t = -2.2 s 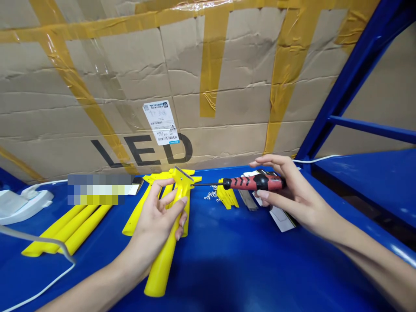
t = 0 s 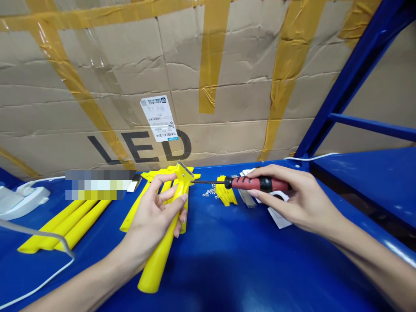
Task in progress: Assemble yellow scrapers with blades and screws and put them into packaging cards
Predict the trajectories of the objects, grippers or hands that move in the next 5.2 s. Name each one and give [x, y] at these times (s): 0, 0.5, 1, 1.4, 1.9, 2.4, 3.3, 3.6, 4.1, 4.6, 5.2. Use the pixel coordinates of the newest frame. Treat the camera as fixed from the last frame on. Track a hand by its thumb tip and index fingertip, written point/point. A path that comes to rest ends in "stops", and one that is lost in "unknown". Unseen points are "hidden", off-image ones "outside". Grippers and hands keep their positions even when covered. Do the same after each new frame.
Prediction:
yellow scraper with blade: [168, 229] [167, 230] [168, 237] [171, 238] [173, 231] stops
red and black screwdriver: [248, 183] [260, 176] [255, 179] [257, 177] [253, 176] stops
left hand: [192, 193]/[179, 182] [194, 191]/[181, 181] [197, 194]/[186, 185] [201, 197]/[187, 183] [201, 193]/[185, 178] [200, 192]/[184, 175] [198, 191]/[184, 176] [199, 193]/[185, 177] [199, 193]/[184, 176] [199, 193]/[185, 175] [196, 190]/[183, 173]
right hand: [251, 190]/[248, 178] [263, 175]/[263, 172] [259, 181]/[259, 173] [268, 170]/[263, 160] [269, 172]/[269, 157] [273, 164]/[272, 163] [268, 171]/[264, 152] [271, 167]/[264, 152] [272, 167]/[270, 159] [272, 171]/[274, 153] [271, 167]/[270, 161]

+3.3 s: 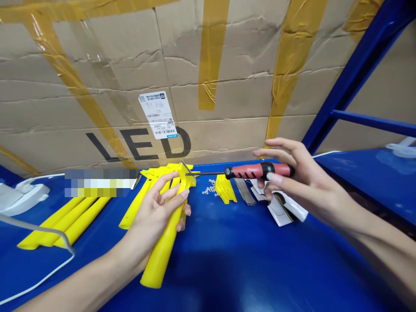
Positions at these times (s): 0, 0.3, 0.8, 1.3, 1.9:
right hand: [268, 168]/[265, 149] [271, 164]/[264, 149] [272, 164]/[270, 156] [272, 168]/[274, 150] [271, 164]/[270, 158]

